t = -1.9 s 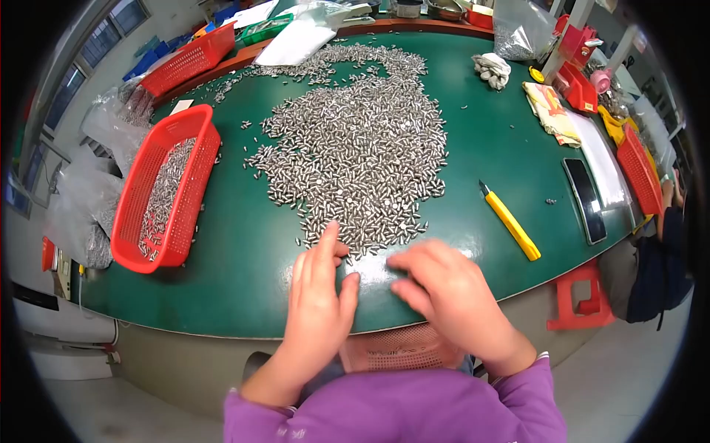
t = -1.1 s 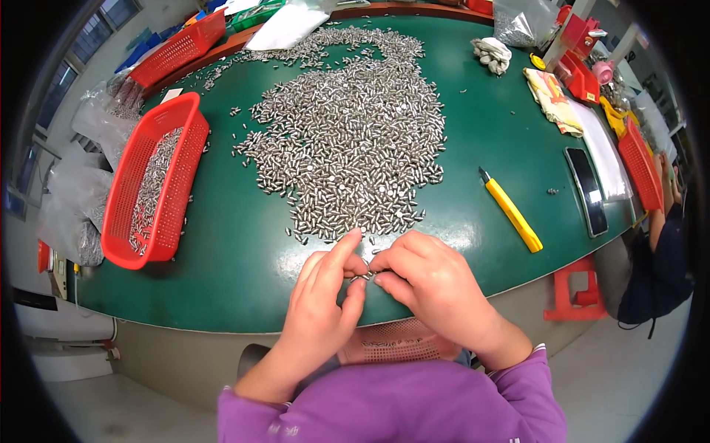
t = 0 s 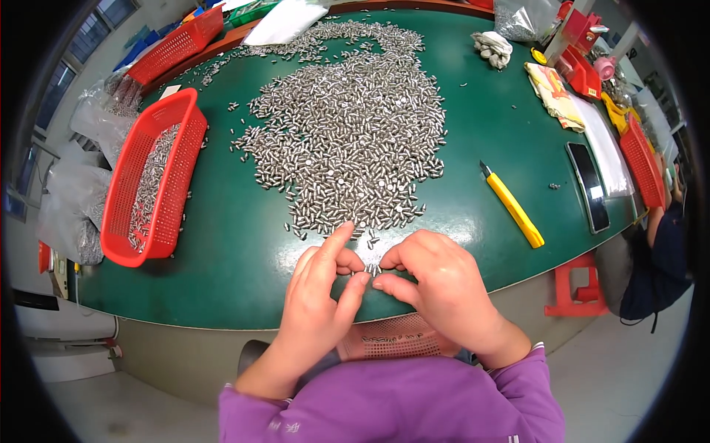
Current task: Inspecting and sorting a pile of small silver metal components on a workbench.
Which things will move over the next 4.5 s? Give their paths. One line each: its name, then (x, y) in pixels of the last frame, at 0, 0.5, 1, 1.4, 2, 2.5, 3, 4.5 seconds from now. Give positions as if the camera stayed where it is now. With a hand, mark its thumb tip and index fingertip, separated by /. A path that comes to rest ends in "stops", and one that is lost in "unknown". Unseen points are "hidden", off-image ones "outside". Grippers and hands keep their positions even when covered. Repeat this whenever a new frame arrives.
small bunch of silver metal components: (372, 270) (369, 273) (368, 273) (355, 273) (363, 255) (356, 265) (371, 269) (359, 271)
left hand: (357, 277)/(352, 221) (358, 275)/(356, 222) (354, 277)/(354, 224) (348, 276)/(350, 223) (355, 274)/(353, 215) (356, 271)/(340, 211) (360, 274)/(358, 225) (343, 282)/(346, 222)
right hand: (387, 281)/(394, 266) (380, 277)/(382, 266) (382, 281)/(383, 267) (378, 283)/(379, 269) (388, 251)/(383, 244) (389, 263)/(381, 253) (387, 278)/(383, 267) (384, 270)/(371, 252)

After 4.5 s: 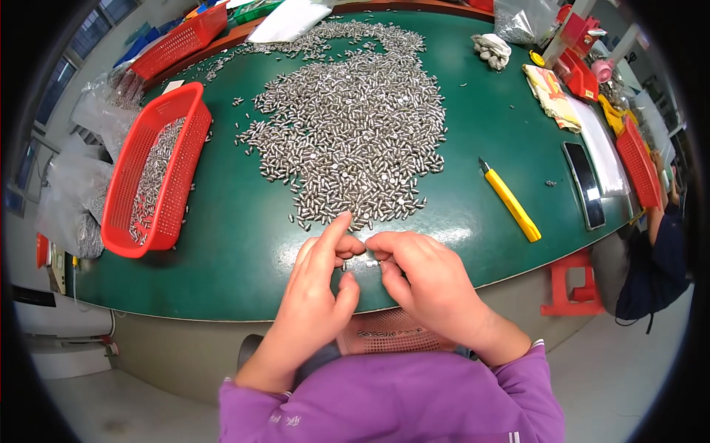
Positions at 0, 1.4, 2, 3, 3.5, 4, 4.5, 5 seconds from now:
small bunch of silver metal components: hidden hidden (373, 243) (373, 257) (370, 260) (365, 259) (367, 262) (374, 263)
left hand: (346, 274)/(350, 214) (355, 239)/(355, 194) (359, 261)/(351, 203) (356, 264)/(369, 220) (354, 263)/(366, 220) (351, 266)/(356, 224) (352, 263)/(360, 219) (355, 269)/(359, 224)
right hand: (386, 262)/(374, 243) (405, 234)/(403, 196) (392, 255)/(381, 224) (388, 265)/(383, 250) (383, 265)/(383, 253) (383, 268)/(382, 258) (385, 272)/(377, 258) (388, 276)/(385, 257)

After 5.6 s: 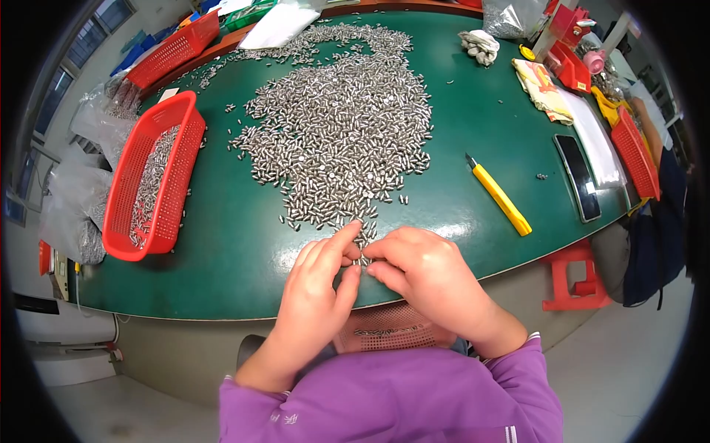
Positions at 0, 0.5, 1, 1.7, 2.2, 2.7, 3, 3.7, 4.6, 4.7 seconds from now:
yellow utility knife: (499, 196) (499, 196) (499, 196) (499, 196) (499, 196) (499, 196) (499, 196) (465, 263) (401, 299) (401, 298)
small bunch of silver metal components: (362, 261) (362, 264) (358, 267) (359, 267) (363, 266) (368, 275) hidden hidden hidden hidden
left hand: (349, 267)/(357, 221) (353, 269)/(353, 225) (352, 273)/(358, 229) (356, 271)/(355, 225) (353, 273)/(354, 222) (347, 280)/(347, 225) (353, 304)/(351, 253) (354, 281)/(354, 272) (351, 278)/(349, 277) (351, 278)/(349, 277)
right hand: (375, 270)/(375, 256) (376, 268)/(377, 259) (378, 273)/(374, 261) (374, 270)/(362, 245) (373, 273)/(360, 237) (375, 282)/(367, 248) (411, 298)/(410, 277) (455, 282)/(459, 233) (411, 321)/(389, 284) (412, 321)/(389, 284)

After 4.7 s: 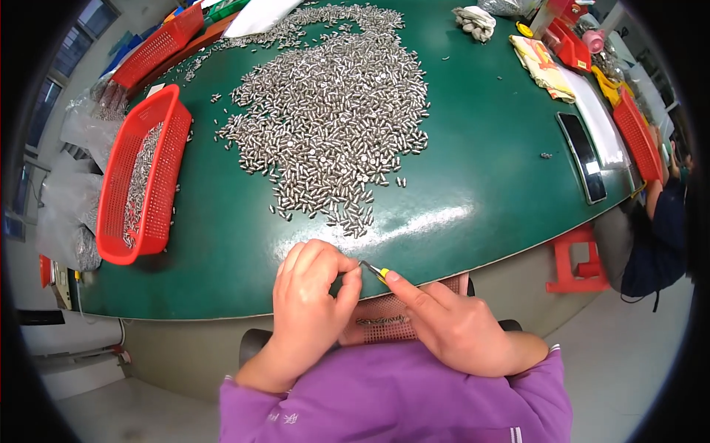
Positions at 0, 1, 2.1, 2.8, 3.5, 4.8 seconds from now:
yellow utility knife: (402, 288) (478, 176) stops
left hand: (348, 268)/(346, 267) (354, 270)/(350, 266) (372, 309)/(373, 305) (356, 247)/(357, 198) (355, 252)/(356, 207) (357, 255)/(354, 213)
right hand: (415, 310)/(389, 274) (388, 263)/(388, 251) (399, 295)/(396, 288) (384, 239)/(388, 234) (381, 243)/(389, 238) (376, 251)/(380, 241)

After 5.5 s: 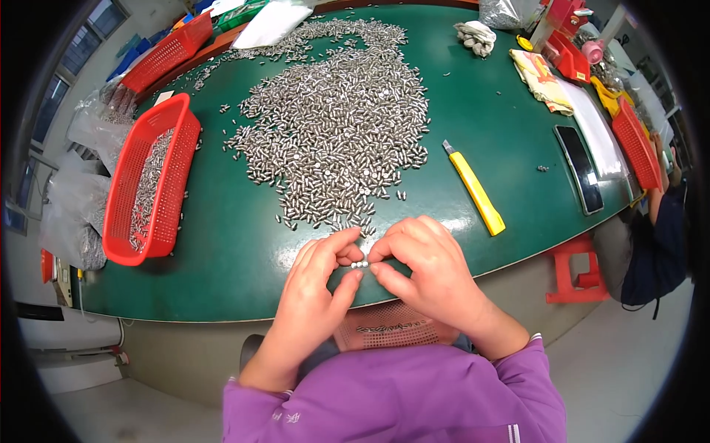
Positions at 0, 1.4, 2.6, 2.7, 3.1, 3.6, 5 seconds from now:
left hand: (354, 273)/(357, 230) (355, 261)/(355, 209) (356, 259)/(360, 215) (356, 259)/(360, 216) (357, 267)/(358, 215) (346, 267)/(336, 205) (337, 259)/(334, 196)
right hand: (379, 266)/(381, 257) (385, 254)/(381, 243) (379, 256)/(379, 249) (383, 258)/(383, 252) (378, 268)/(373, 250) (372, 269)/(361, 250) (376, 270)/(374, 248)

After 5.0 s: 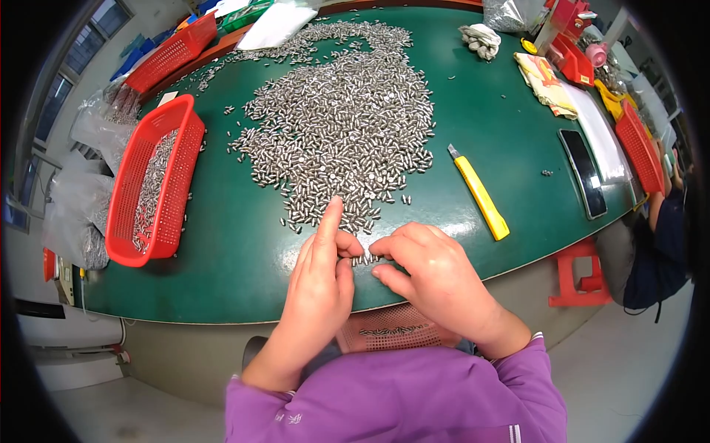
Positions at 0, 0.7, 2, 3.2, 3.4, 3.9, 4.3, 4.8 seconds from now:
small bunch of silver metal components: hidden hidden hidden (364, 227) (363, 246) (362, 257) stops
left hand: (342, 262)/(339, 200) (354, 270)/(341, 203) (350, 277)/(338, 211) (352, 250)/(337, 190) (355, 256)/(342, 193) (355, 266)/(341, 203) (350, 263)/(335, 198) (348, 267)/(326, 201)
right hand: (381, 274)/(379, 251) (379, 270)/(380, 257) (381, 277)/(379, 256) (384, 249)/(382, 229) (379, 251)/(375, 234) (381, 264)/(378, 250) stops

